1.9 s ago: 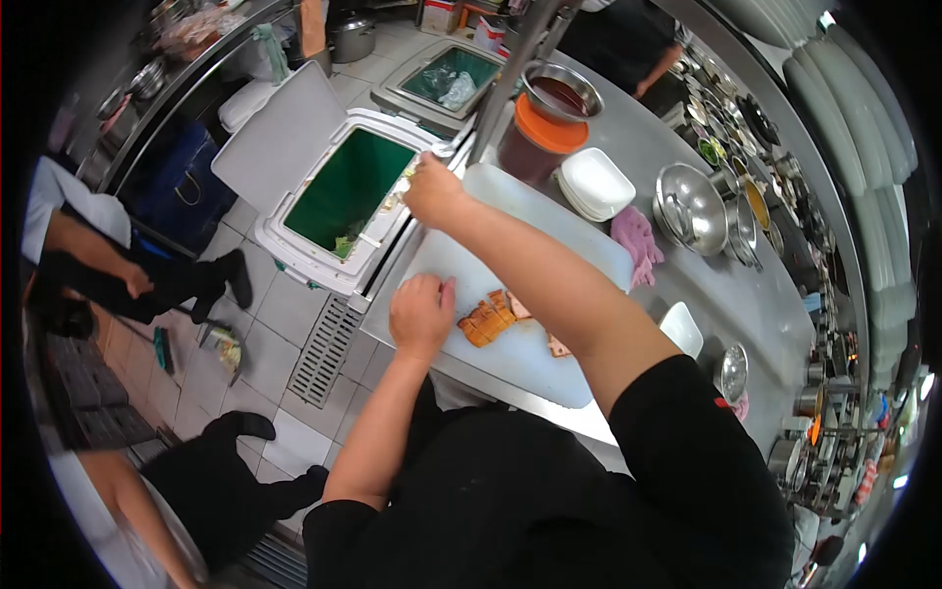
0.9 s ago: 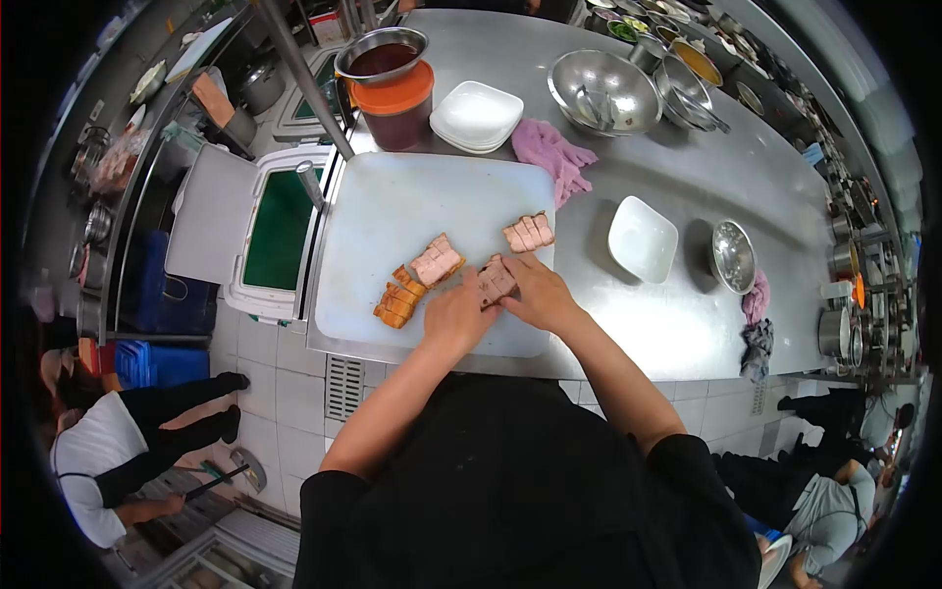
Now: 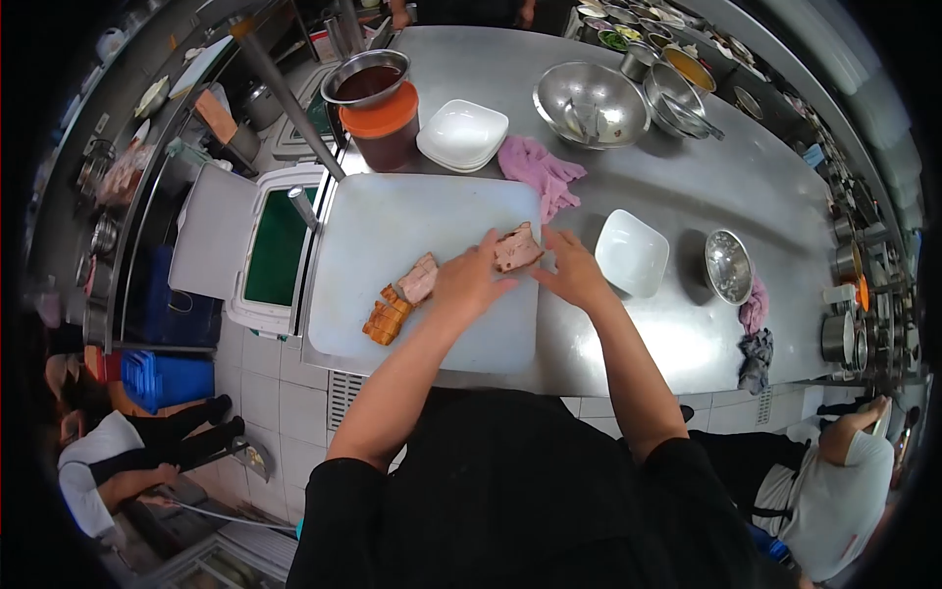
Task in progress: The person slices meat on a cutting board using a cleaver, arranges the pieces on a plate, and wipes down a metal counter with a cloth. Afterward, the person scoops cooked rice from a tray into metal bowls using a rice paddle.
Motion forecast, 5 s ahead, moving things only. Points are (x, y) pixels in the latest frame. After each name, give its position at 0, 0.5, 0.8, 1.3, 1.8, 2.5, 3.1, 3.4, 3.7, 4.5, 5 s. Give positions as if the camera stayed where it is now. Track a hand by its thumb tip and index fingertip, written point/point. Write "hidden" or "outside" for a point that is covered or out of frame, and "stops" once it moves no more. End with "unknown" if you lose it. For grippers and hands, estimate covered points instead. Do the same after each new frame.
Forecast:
sliced pork belly piece: (418, 278) (430, 274) (438, 277) (435, 284) (437, 283) (476, 309) (476, 313) (498, 291) (521, 251) (518, 247) (513, 249)
left hand: (505, 277)/(488, 231) (418, 310)/(418, 263) (418, 300)/(426, 256) (412, 306)/(414, 260) (418, 302)/(421, 273) (454, 328)/(441, 289) (462, 320)/(462, 301) (483, 298)/(484, 275) (509, 258)/(507, 235) (507, 254)/(499, 233) (375, 327)/(348, 302)
right hand: (538, 270)/(545, 228) (444, 295)/(441, 260) (442, 295)/(441, 261) (456, 301)/(460, 263) (448, 297)/(452, 255) (491, 330)/(503, 280) (490, 328)/(488, 285) (507, 312)/(510, 264) (536, 269)/(538, 223) (541, 264)/(541, 232) (435, 323)/(428, 289)

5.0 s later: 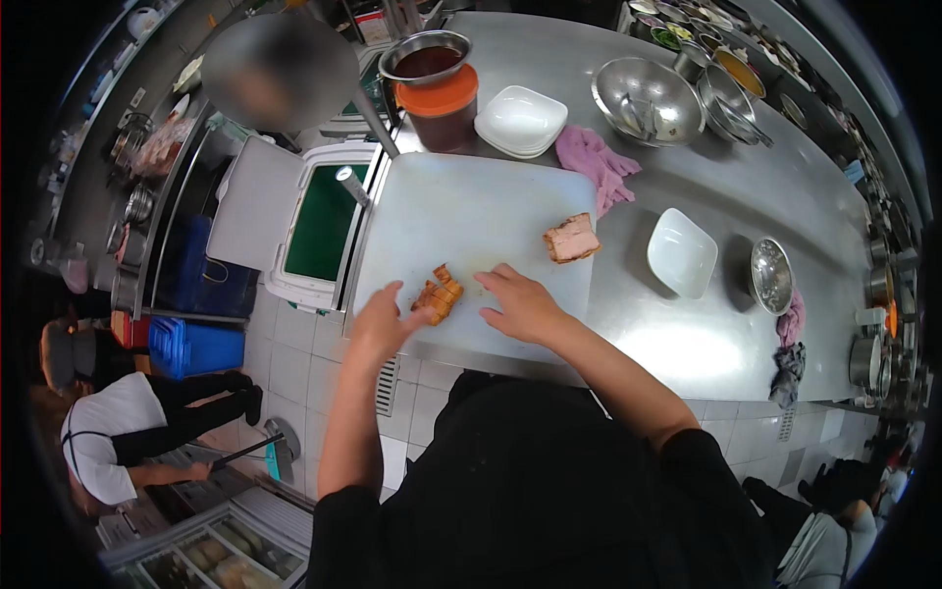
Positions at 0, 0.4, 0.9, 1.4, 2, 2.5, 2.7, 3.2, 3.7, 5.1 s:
golden crispy pork skin slices: (437, 296) (444, 297) (581, 238) (595, 243) (566, 224) (663, 247) (692, 255) (699, 262) (697, 267) (677, 265)
left hand: (426, 307)/(399, 279) (442, 319)/(422, 286) (570, 258)/(567, 214) (606, 243)/(610, 207) (579, 198)/(579, 195) (679, 215)/(663, 214) (701, 227)/(690, 223) (712, 244)/(712, 226) (706, 257)/(707, 245) (690, 233)/(693, 209)
right hand: (488, 306)/(484, 272) (457, 311)/(454, 271) (588, 256)/(601, 219) (571, 278)/(600, 254) (558, 244)/(586, 224) (653, 270)/(676, 246) (696, 269)/(709, 250) (697, 271)/(708, 255) (727, 280)/(732, 274) (703, 295)/(700, 293)

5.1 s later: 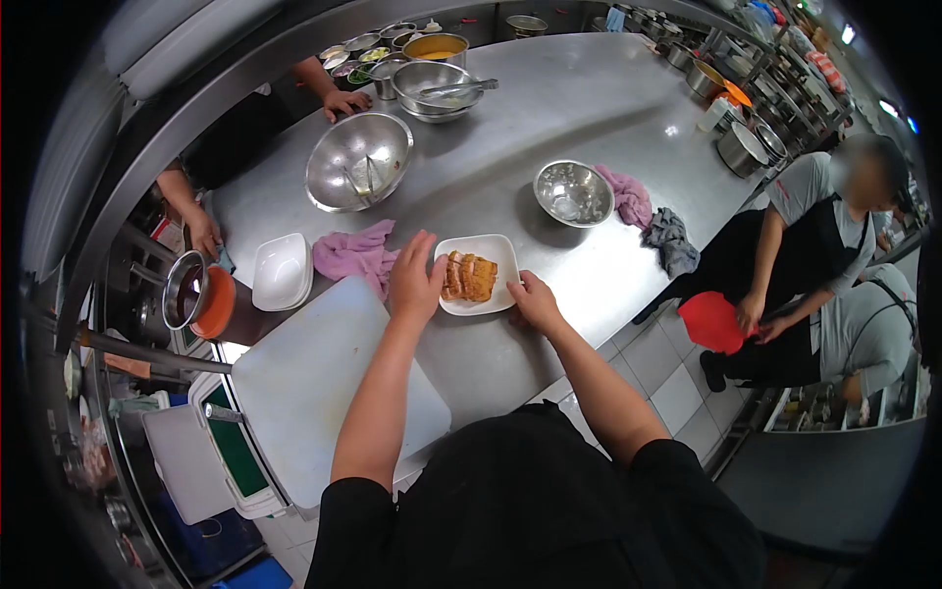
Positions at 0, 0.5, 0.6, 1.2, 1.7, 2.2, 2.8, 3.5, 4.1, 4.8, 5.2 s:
white square dish: (475, 274) (477, 274) (480, 276) (515, 317) (637, 355) (741, 363) (794, 293) (823, 242) (843, 252) (870, 284) (875, 299)
golden crispy pork skin slices: (469, 277) (474, 278) (478, 281) (506, 318) (644, 351) (754, 355) (802, 284) (827, 237) (846, 248) (870, 282) (874, 297)
left hand: (443, 255)/(431, 232) (472, 293)/(471, 268) (469, 296)/(466, 270) (452, 331)/(448, 304) (631, 295)/(635, 269) (685, 234)/(686, 223) (779, 218)/(778, 216) (814, 232)/(810, 233) (833, 245)/(833, 248) (864, 278)/(862, 280) (870, 293)/(869, 296)
right hand: (510, 280)/(511, 276) (510, 279)/(510, 276) (513, 285)/(513, 278) (547, 334)/(546, 322) (654, 382)/(653, 369) (741, 387)/(741, 382) (791, 314)/(789, 315) (821, 258)/(819, 259) (837, 262)/(836, 266) (862, 296)/(858, 296) (828, 305)/(822, 304)

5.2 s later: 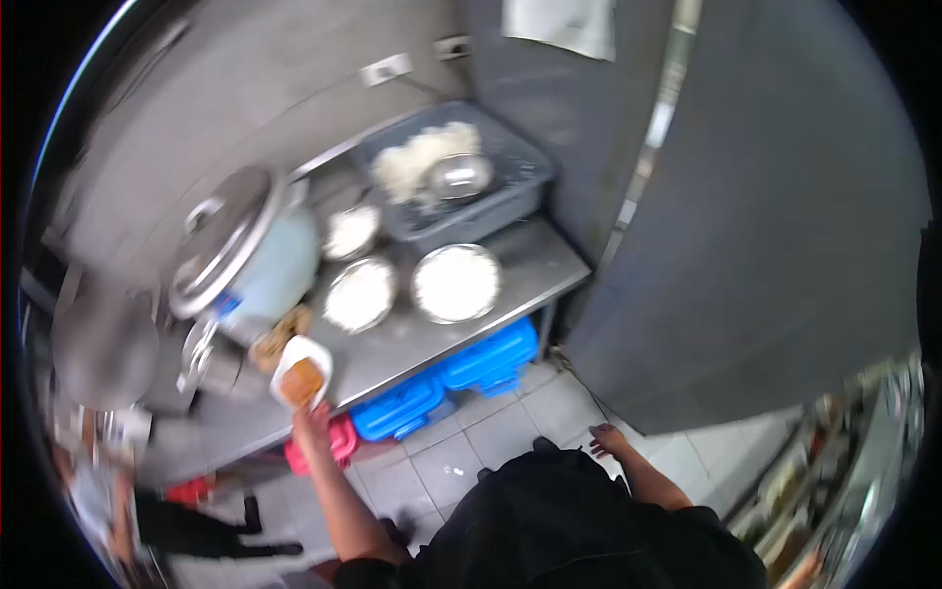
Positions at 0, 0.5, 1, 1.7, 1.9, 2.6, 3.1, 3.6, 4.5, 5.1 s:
white square dish: (302, 374) (342, 384) hidden hidden hidden hidden hidden hidden hidden hidden
golden crispy pork skin slices: (302, 381) (340, 392) hidden hidden hidden hidden hidden hidden hidden hidden
left hand: (302, 399)/(305, 395) (498, 376)/(508, 382) (612, 423)/(603, 422) (645, 375)/(637, 374) (647, 373)/(639, 372) (684, 389)/(675, 388) (755, 426)/(747, 424) (780, 377)/(773, 380) (823, 272)/(824, 273) (852, 332)/(850, 332)
right hand: (589, 423)/(591, 429) (621, 510)/(624, 500) (681, 486)/(685, 472) (668, 462)/(662, 463) (664, 466)/(659, 470) (695, 462)/(690, 468) (759, 481)/(756, 478) (816, 439)/(813, 436) (905, 386)/(906, 396) (902, 397)/(905, 396)

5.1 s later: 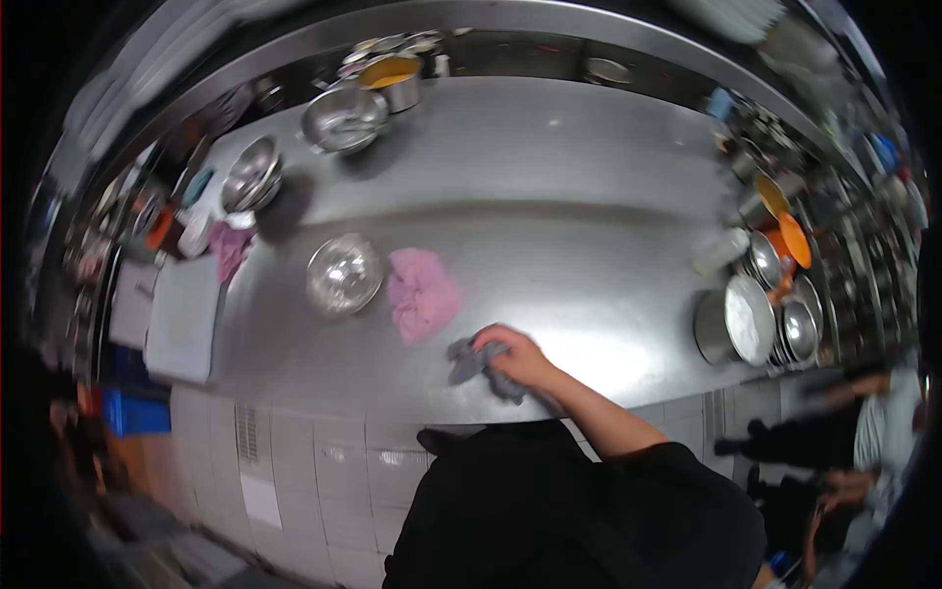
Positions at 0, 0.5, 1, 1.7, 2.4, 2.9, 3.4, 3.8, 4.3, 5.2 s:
gray cloth: (484, 365) (624, 275) (682, 168) (564, 259) (630, 314) (506, 334) (365, 385) (272, 345) (218, 379) (246, 303)
left hand: (423, 510)/(423, 510) (388, 456)/(391, 457) (444, 491)/(445, 496) (411, 478)/(412, 476) (396, 467)/(395, 468) (421, 434)/(426, 433) (365, 507)/(369, 509) (359, 548)/(364, 550) (299, 529)/(302, 530) (214, 490)/(220, 493)
right hand: (492, 358)/(476, 343) (613, 256)/(640, 244) (685, 146)/(688, 155) (567, 254)/(560, 245) (642, 311)/(647, 289) (522, 350)/(512, 328) (362, 404)/(346, 382) (256, 340)/(245, 326) (208, 381)/(199, 375) (168, 337)/(165, 319)

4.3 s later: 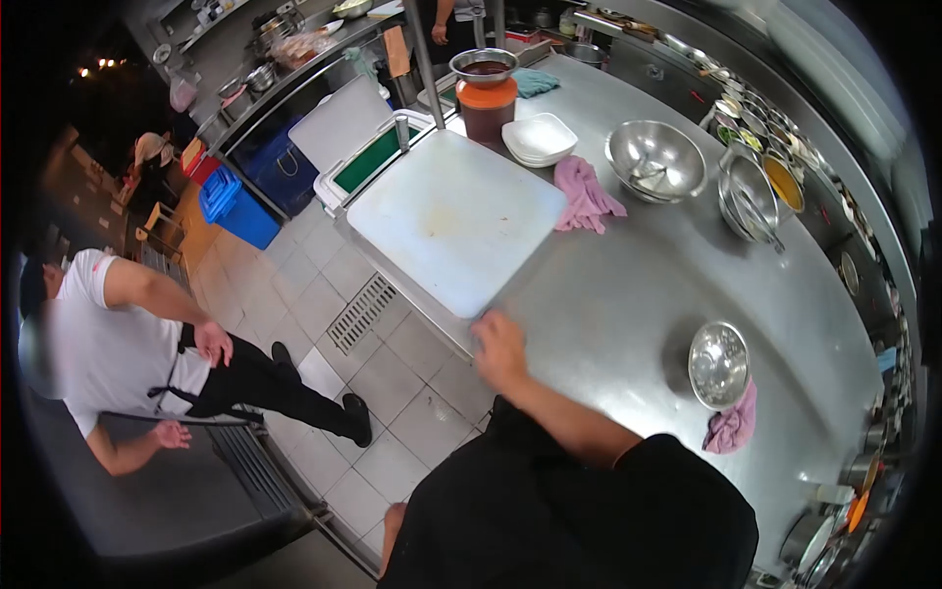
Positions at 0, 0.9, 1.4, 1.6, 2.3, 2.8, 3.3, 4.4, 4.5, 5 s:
steel cleaver: (402, 133) (402, 133) (403, 133) (409, 129) (418, 175) (426, 202) (449, 269) (438, 244) (434, 236) (463, 242)
gray cloth: (483, 336) (590, 294) stops
left hand: (407, 497)/(404, 496) (316, 388)/(318, 393) (301, 356)/(302, 361) (303, 346)/(304, 353) (307, 263)/(308, 267) (316, 261)/(316, 266) (316, 271)/(315, 273) (316, 261)/(317, 264) (320, 260)/(321, 262) (319, 275)/(319, 277)
right hand: (485, 342)/(476, 327) (458, 246)/(470, 222) (379, 127)/(397, 112) (380, 120)/(397, 109) (395, 185)/(411, 185) (379, 229)/(400, 204) (399, 274)/(393, 288) (401, 246)/(399, 264) (396, 241)/(394, 259) (428, 241)/(427, 262)

